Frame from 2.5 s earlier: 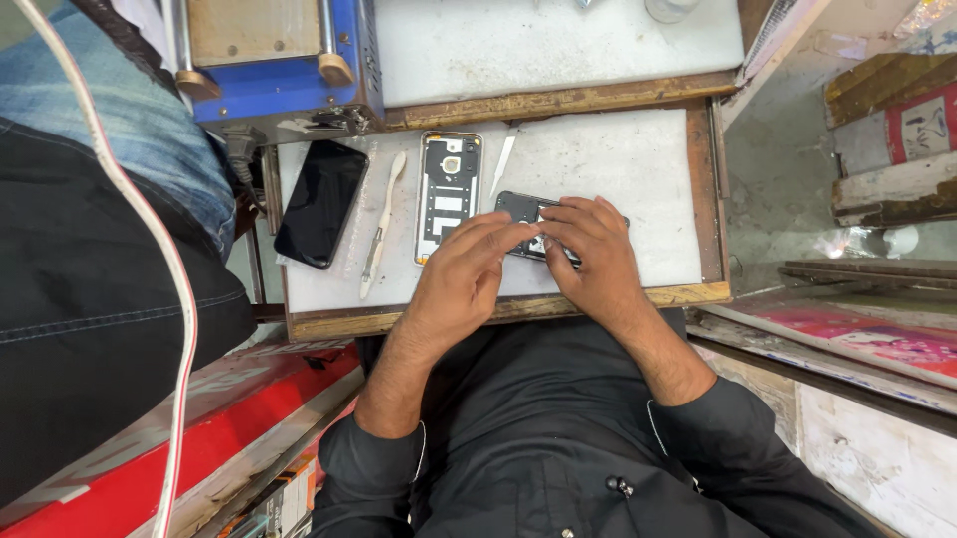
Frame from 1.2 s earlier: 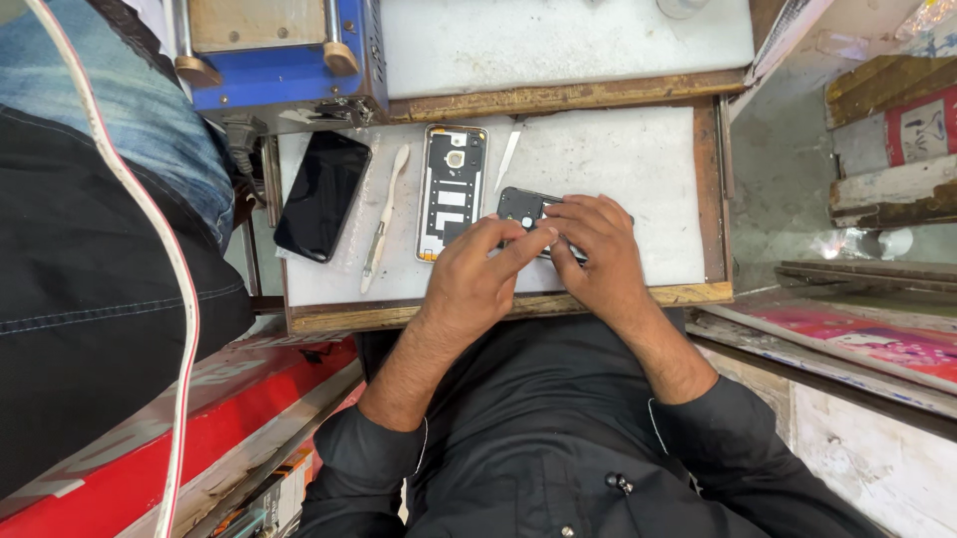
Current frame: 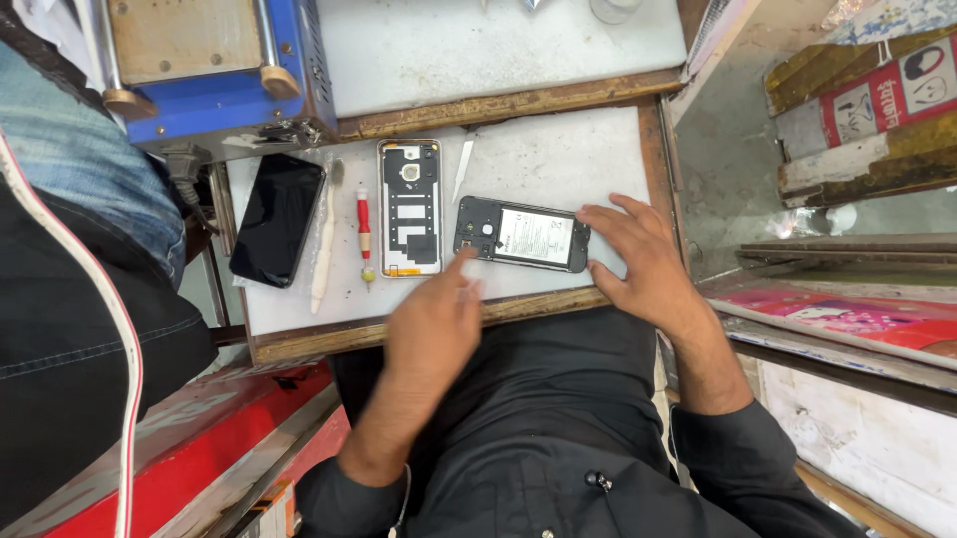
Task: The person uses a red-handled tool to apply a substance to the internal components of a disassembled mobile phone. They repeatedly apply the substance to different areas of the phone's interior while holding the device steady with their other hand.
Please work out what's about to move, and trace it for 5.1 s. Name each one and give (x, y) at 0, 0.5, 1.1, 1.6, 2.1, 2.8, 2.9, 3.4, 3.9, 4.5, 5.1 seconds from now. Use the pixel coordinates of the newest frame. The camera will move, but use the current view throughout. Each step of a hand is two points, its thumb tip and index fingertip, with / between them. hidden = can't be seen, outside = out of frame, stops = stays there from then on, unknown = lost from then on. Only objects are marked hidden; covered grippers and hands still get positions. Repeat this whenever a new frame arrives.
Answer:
red-handled precision screwdriver: (363, 233) (363, 233) (363, 233) (363, 233) (371, 224) (276, 195) (271, 195) (263, 170) (295, 182) (300, 176) (258, 168)
opened black phone with exposed white battery: (522, 235) (527, 235) (540, 217) (533, 211) stops
left hand: (474, 287)/(466, 252) (535, 296)/(524, 250) (535, 285)/(515, 217) (505, 275)/(493, 215) (383, 238)/(361, 217) (292, 197)/(274, 170) (289, 182)/(276, 166) (286, 142)/(272, 138) (308, 159)/(286, 132) (318, 153)/(287, 122) (281, 136)/(274, 131)
right hand: (595, 267)/(584, 214) (599, 270)/(593, 239) (566, 297)/(547, 288) (571, 278)/(557, 271) (543, 275)/(523, 258) (519, 275)/(508, 250) stops

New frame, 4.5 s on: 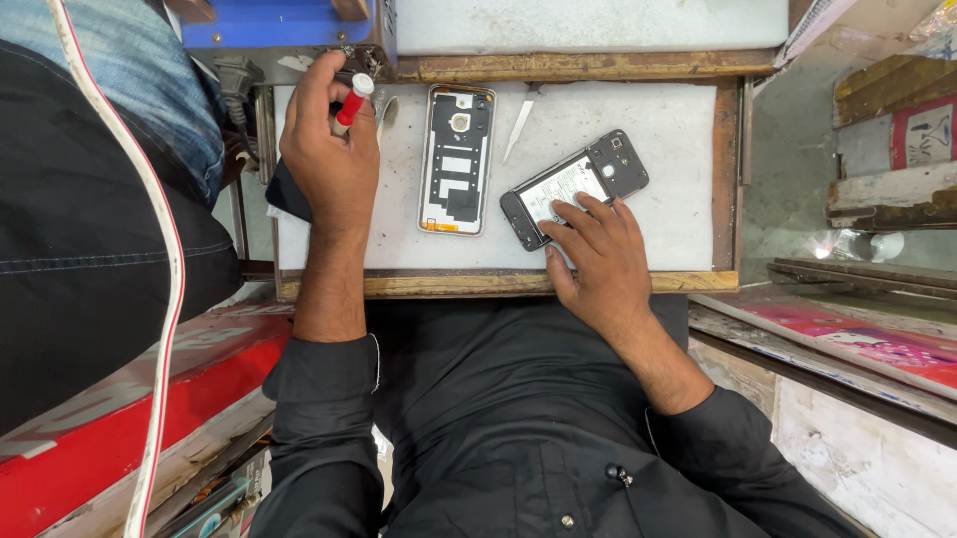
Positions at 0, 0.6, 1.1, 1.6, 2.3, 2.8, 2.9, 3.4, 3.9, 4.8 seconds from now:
red-handled precision screwdriver: (345, 115) (304, 100) (329, 89) (355, 156) (332, 205) (355, 197) (355, 195) (378, 203) (468, 191) (492, 204)
left hand: (365, 95)/(339, 56) (330, 70)/(324, 64) (349, 57)/(339, 53) (377, 145)/(368, 129) (353, 201)/(325, 188) (375, 197)/(317, 168) (375, 198)/(317, 169) (408, 204)/(333, 175) (494, 196)/(434, 148) (511, 208)/(482, 175)

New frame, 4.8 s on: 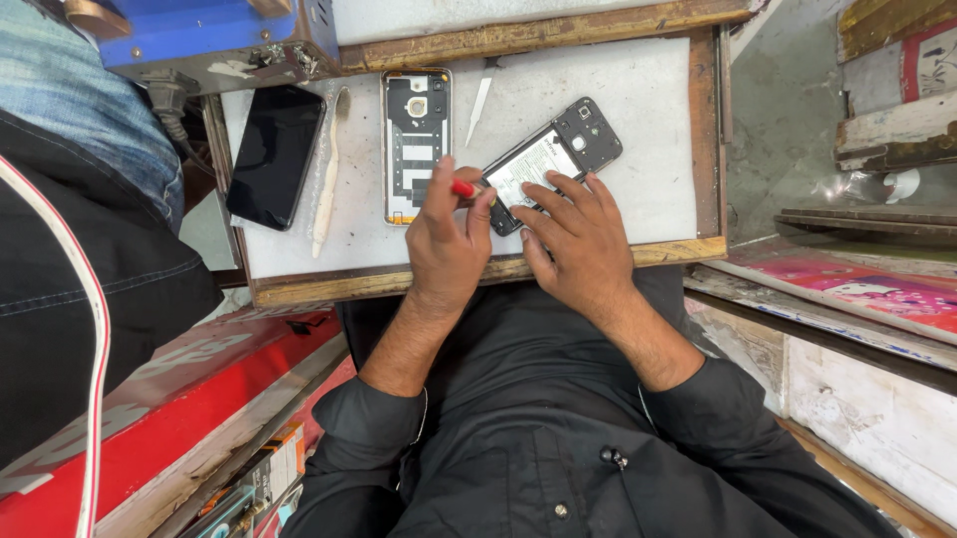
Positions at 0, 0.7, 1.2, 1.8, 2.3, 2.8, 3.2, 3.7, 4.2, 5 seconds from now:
red-handled precision screwdriver: (467, 190) hidden hidden hidden hidden (355, 179) (217, 161) (198, 80) (201, 61) (250, 78)
left hand: (490, 191)/(452, 161) (502, 200)/(504, 164) (499, 203)/(517, 166) (516, 207)/(525, 173) (505, 210)/(525, 175) (369, 188)/(290, 152) (233, 163)/(213, 139) (209, 88)/(185, 56) (218, 47)/(192, 6) (281, 54)/(254, 24)
right hand: (526, 235)/(517, 209) (528, 233)/(517, 207) (528, 234)/(517, 208) (530, 235)/(522, 208) (534, 235)/(522, 208) (539, 231)/(525, 212) (533, 295)/(515, 279) outside outside (570, 230)/(554, 218)

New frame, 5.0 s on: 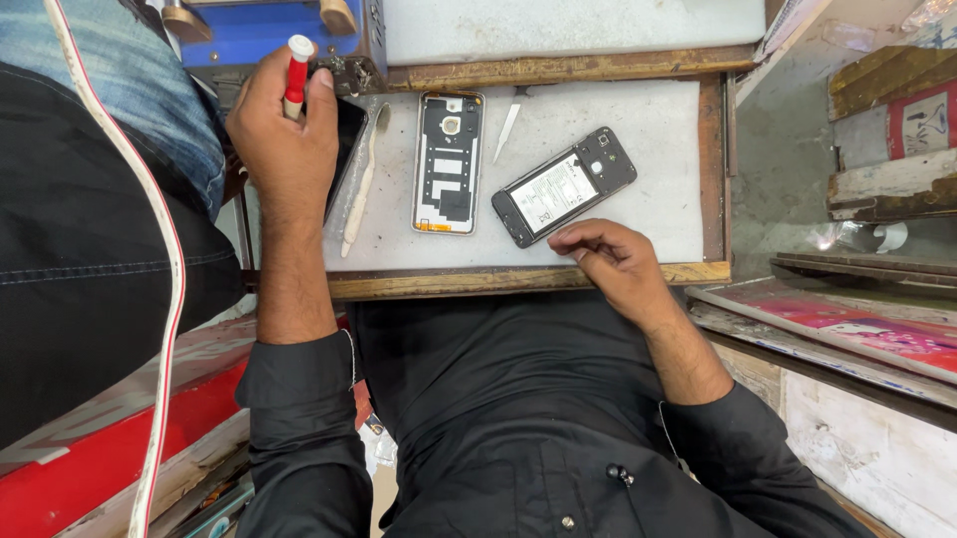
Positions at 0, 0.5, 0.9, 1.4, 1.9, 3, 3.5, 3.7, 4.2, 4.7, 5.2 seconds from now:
red-handled precision screwdriver: (295, 91) (292, 85) (303, 89) (297, 82) (306, 85) (404, 192) (417, 201) (405, 204) (454, 208) (467, 202) (504, 218)
left hand: (326, 72)/(305, 44) (317, 66)/(309, 45) (331, 68)/(309, 46) (315, 61)/(310, 45) (326, 62)/(314, 48) (422, 195)/(358, 154) (436, 202)/(387, 166) (429, 204)/(371, 165) (476, 207)/(423, 167) (486, 205)/(437, 162) (520, 220)/(506, 190)
right hand: (579, 254)/(565, 241) (580, 251)/(562, 237) (582, 250)/(564, 238) (581, 251)/(563, 239) (581, 251)/(563, 239) (575, 255)/(549, 243) (573, 258)/(550, 248) (570, 260)/(547, 248) (576, 257)/(554, 245) stops

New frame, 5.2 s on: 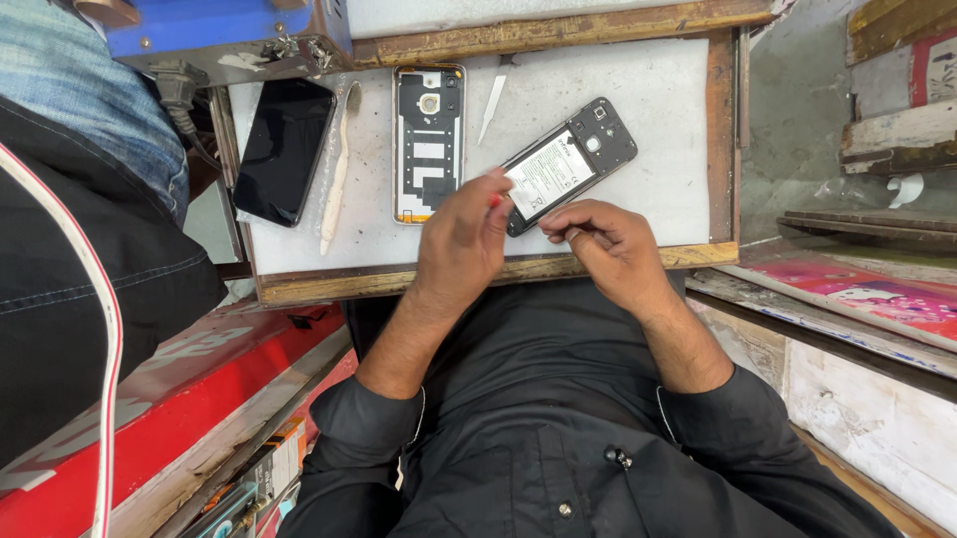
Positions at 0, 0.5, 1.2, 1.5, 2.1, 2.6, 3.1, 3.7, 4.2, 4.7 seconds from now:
red-handled precision screwdriver: (495, 200) (488, 188) (476, 193) (478, 196) (488, 189) (496, 184) hidden hidden (493, 175) hidden
left hand: (513, 201)/(496, 172) (512, 190)/(488, 149) (498, 194)/(466, 160) (502, 197)/(475, 163) (517, 208)/(538, 168) (515, 189)/(509, 145) (511, 200)/(525, 163) (509, 200)/(519, 163) (503, 183)/(514, 147) (506, 181)/(523, 149)
right hand: (575, 232)/(553, 225) (575, 233)/(550, 224) (574, 233)/(550, 224) (573, 233)/(550, 224) (568, 232)/(545, 223) (566, 229)/(542, 218) (567, 228)/(544, 219) outside unknown

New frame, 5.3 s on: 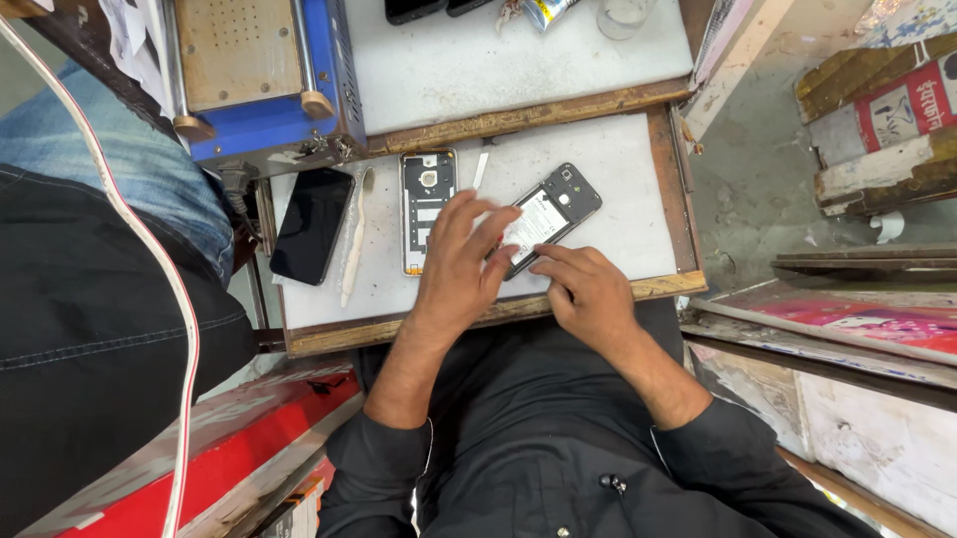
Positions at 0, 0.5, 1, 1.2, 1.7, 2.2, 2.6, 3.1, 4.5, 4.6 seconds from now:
red-handled precision screwdriver: hidden hidden hidden hidden hidden (461, 228) (494, 236) (483, 272) (373, 238) (373, 238)
left hand: (503, 245)/(510, 214) (505, 250)/(508, 216) (511, 255)/(522, 224) (509, 258)/(530, 230) (511, 248)/(514, 217) (474, 233)/(457, 182) (491, 258)/(484, 220) (484, 276)/(487, 247) (426, 259)/(410, 233) (411, 256)/(400, 231)
right hand: (556, 279)/(537, 268) (557, 284)/(538, 274) (559, 284)/(541, 275) (555, 285)/(540, 278) (556, 283)/(541, 275) (567, 272)/(552, 263) (553, 272)/(559, 236) (537, 282)/(540, 223) (555, 278)/(544, 240) (552, 273)/(545, 232)

